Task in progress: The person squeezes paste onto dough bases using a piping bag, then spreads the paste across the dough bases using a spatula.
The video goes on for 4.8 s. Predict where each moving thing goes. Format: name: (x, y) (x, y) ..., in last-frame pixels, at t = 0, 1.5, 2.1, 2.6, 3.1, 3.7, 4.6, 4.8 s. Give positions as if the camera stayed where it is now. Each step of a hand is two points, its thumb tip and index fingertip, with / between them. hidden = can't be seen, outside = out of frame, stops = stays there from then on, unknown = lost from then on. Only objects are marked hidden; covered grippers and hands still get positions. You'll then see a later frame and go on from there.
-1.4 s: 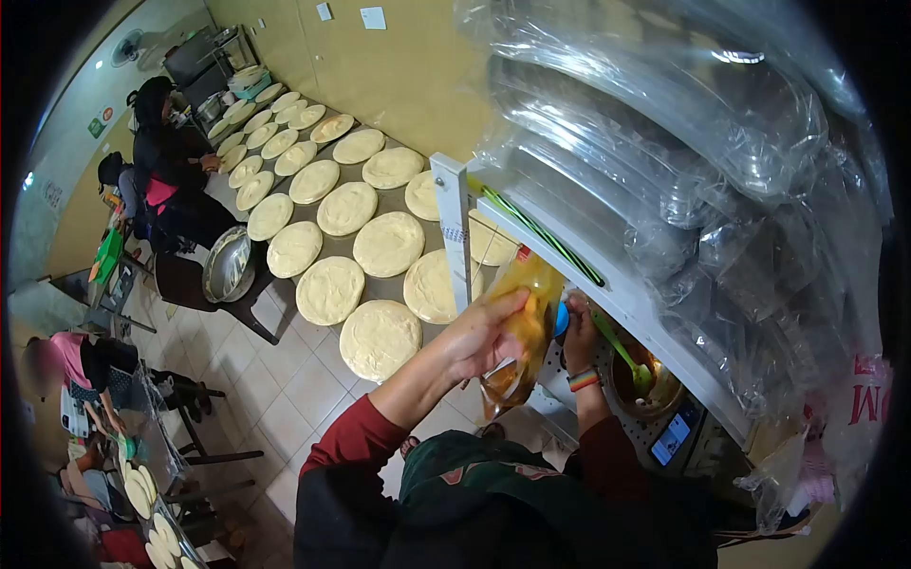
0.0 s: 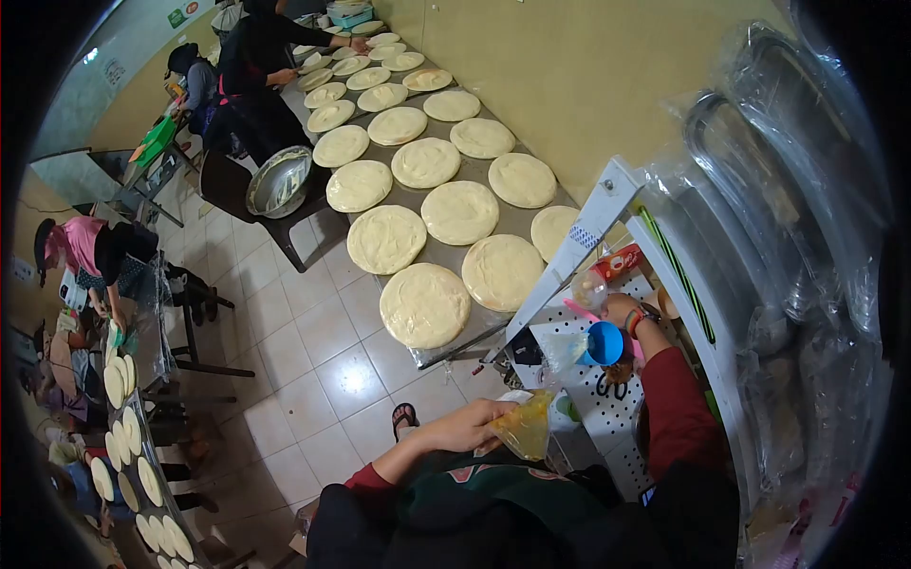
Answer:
piping bag of brown paste: (527, 425) (373, 348) (235, 259) (268, 200) (281, 158) (311, 142) (317, 132) (315, 136)
pink spatula: (585, 313) (495, 334) (310, 220) (328, 141) (329, 115) (364, 98) (361, 114) (348, 122)
left hand: (511, 427)/(515, 432) (358, 339)/(380, 332) (208, 232)/(237, 230) (267, 205)/(290, 194) (281, 157)/(299, 162) (321, 136)/(332, 149) (319, 120)/(328, 137) (320, 130)/(326, 143)
right hand: (603, 321)/(607, 316) (474, 376)/(468, 352) (252, 269)/(258, 255) (277, 164)/(299, 150) (294, 127)/(299, 128) (332, 104)/(330, 110) (344, 109)/(343, 118) (341, 110)/(338, 124)

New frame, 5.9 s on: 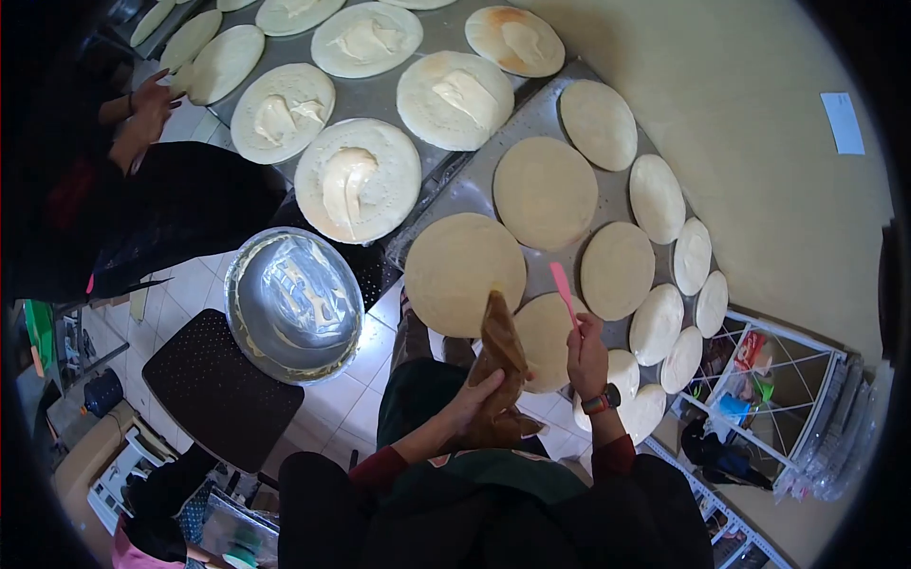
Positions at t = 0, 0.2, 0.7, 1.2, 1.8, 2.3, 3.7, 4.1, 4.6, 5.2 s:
piping bag of brown paste: (500, 381) (496, 377) (516, 376) (525, 375) (508, 383) (502, 377) (553, 321) (587, 286) (594, 284) (640, 225)
pink spatula: (565, 296) (568, 362) (563, 364) (564, 380) stops
left hand: (503, 371)/(513, 354) (499, 368)/(513, 360) (517, 369)/(530, 367) (530, 369)/(539, 362) (510, 372)/(518, 363) (503, 367)/(518, 362) (563, 296)/(565, 295) (594, 261)/(596, 265) (601, 256)/(602, 266) (650, 198)/(646, 202)
right hand: (575, 331)/(582, 318) (569, 393)/(577, 383) (558, 386)/(566, 383) (575, 361)/(578, 341) (485, 308)/(476, 322) (480, 306)/(473, 321) (551, 230)/(539, 245) (577, 202)/(567, 220) (572, 206)/(565, 223) (631, 150)/(620, 164)

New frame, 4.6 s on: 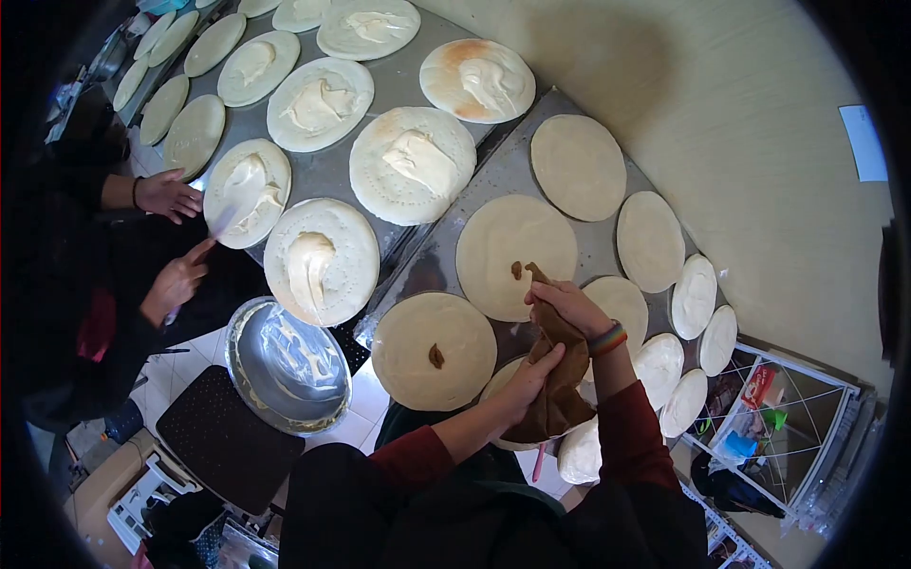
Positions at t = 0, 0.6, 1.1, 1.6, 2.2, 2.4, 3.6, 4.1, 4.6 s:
piping bag of brown paste: (558, 370) (614, 301) (638, 262) (673, 304) (683, 330) (681, 364) (566, 490) (540, 503) (567, 524)
left hand: (563, 344)/(570, 346) (624, 272)/(624, 270) (645, 229)/(649, 234) (687, 277)/(686, 277) (698, 311)/(696, 311) (692, 346)/(688, 336) (578, 471)/(582, 460) (549, 486)/(552, 478) (582, 514)/(584, 507)
right hand: (536, 283)/(529, 301) (605, 210)/(593, 227) (623, 175)/(615, 191) (683, 220)/(668, 232) (698, 260)/(684, 269) (702, 288)/(686, 295) (561, 426)/(552, 434) (542, 447)/(530, 451) (601, 477)/(588, 479)

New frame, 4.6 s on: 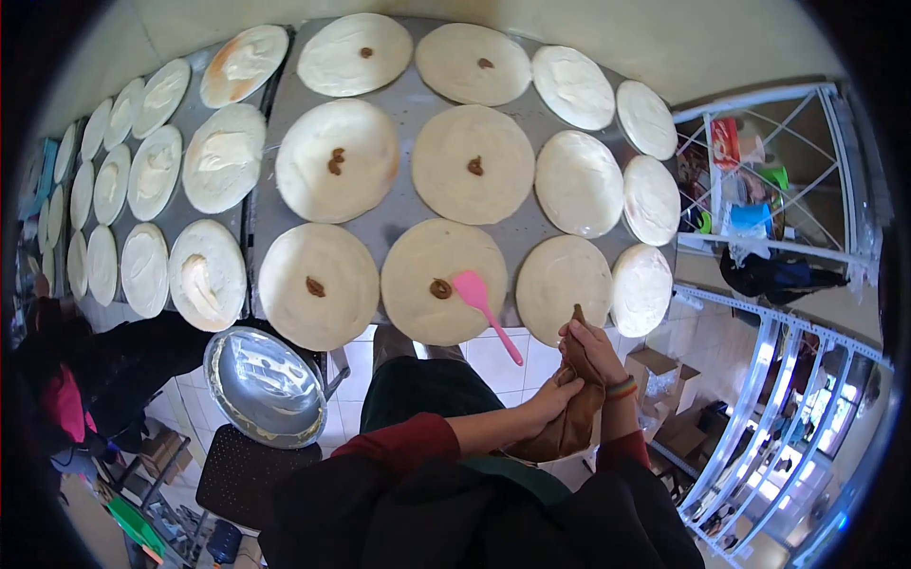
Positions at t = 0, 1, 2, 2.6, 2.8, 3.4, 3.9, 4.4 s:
piping bag of brown paste: (572, 398) (620, 282) (639, 146) (679, 166) (676, 173) (707, 246) (700, 264) (682, 347)
left hand: (583, 378)/(587, 368) (630, 249)/(631, 252) (641, 113)/(643, 121) (684, 139)/(688, 147) (682, 146)/(687, 153) (715, 220)/(711, 221) (708, 242)/(703, 245) (686, 329)/(682, 330)
right hand: (576, 321)/(564, 332) (605, 197)/(597, 215) (606, 85)/(602, 101) (667, 105)/(662, 118) (663, 116)/(659, 129) (707, 181)/(696, 189) (700, 206)/(689, 214) (671, 293)/(665, 304)

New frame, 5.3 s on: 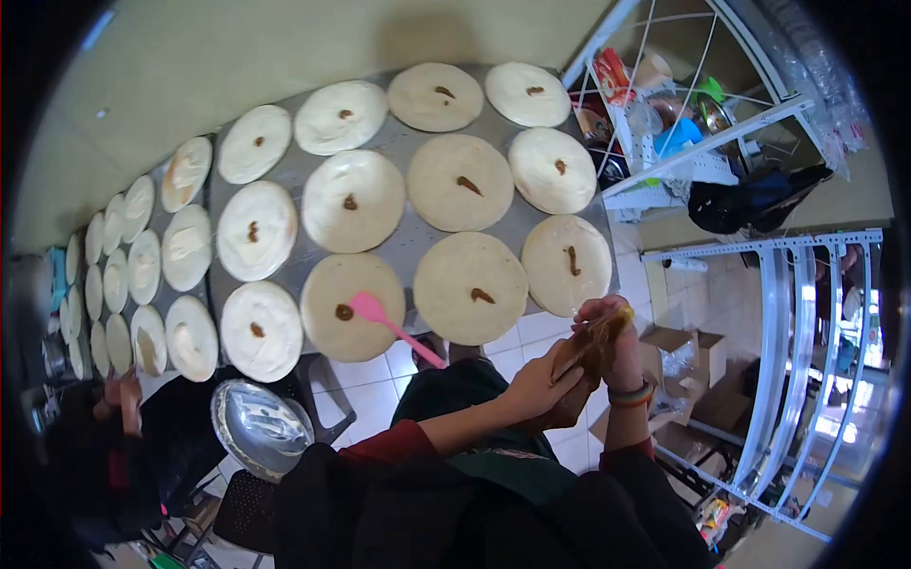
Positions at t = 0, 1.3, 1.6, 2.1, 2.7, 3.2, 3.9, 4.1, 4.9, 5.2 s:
piping bag of brown paste: (581, 367) (351, 433) (357, 420) (401, 400) (714, 256) (757, 144) (709, 104) (702, 104) (679, 103) (667, 102)
pink spatula: (390, 324) (392, 308) (400, 314) (468, 305) (713, 286) (734, 266) (722, 258) (721, 256) (715, 254) (713, 253)
left hand: (579, 371)/(574, 341) (340, 447)/(325, 426) (347, 427)/(330, 403) (401, 403)/(385, 375) (732, 252)/(718, 229) (752, 127)/(744, 119) (692, 50)/(681, 43) (686, 51)/(675, 43) (668, 54)/(660, 45) (655, 56)/(647, 48)
right hand: (620, 315)/(600, 298) (413, 337)/(422, 327) (416, 349)/(408, 360) (496, 361)/(483, 370) (711, 316)/(709, 323) (740, 289)/(738, 295) (733, 278)/(734, 285) (732, 276)/(733, 283) stops

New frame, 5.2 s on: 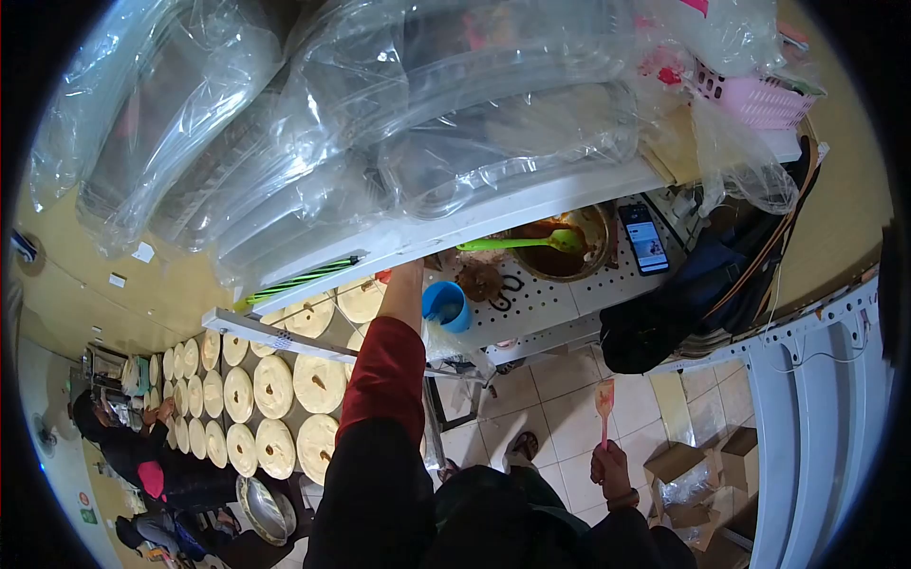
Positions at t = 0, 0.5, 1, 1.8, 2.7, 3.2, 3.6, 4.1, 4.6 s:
pink spatula: (605, 410) (598, 407) (600, 410) (596, 416) (585, 421) (523, 429) (353, 474) (254, 476) (233, 394)
piece of fried snack: (481, 282) (481, 282) (481, 282) (488, 277) (512, 306) outside outside outside (241, 498)
left hand: (415, 207)/(409, 200) (407, 220)/(401, 212) (436, 225)/(437, 221) (481, 280)/(497, 276) (510, 312)/(510, 309) outside outside outside (235, 501)/(234, 498)
right hand: (598, 449)/(601, 456) (595, 445)/(596, 453) (595, 448)/(597, 455) (592, 454)/(593, 462) (580, 459)/(583, 466) (528, 469)/(535, 472) (373, 507)/(381, 510) (268, 492)/(271, 490) (240, 402)/(242, 396)

